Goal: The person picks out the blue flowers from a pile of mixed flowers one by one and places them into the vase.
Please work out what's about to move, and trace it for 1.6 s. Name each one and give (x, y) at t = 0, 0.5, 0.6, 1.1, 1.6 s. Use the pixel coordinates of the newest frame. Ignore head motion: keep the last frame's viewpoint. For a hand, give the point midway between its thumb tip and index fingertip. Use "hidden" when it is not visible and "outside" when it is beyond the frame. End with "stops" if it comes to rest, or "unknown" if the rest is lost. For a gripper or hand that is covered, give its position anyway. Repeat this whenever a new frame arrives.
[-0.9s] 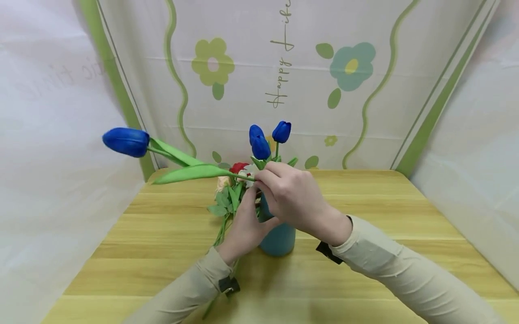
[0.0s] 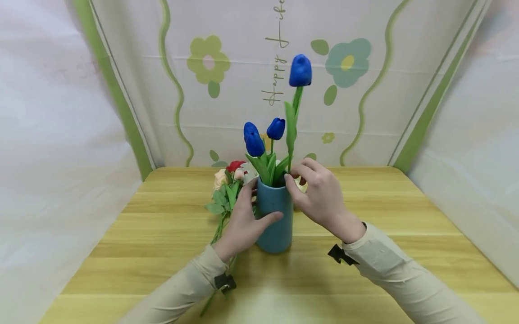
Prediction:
blue tulip with green stem: (295, 108) (297, 130) (286, 162) stops
left hand: (271, 194) (270, 195) (270, 195) (263, 199) (225, 204)
right hand: (290, 180) (288, 180) (287, 182) (300, 184) (342, 190)

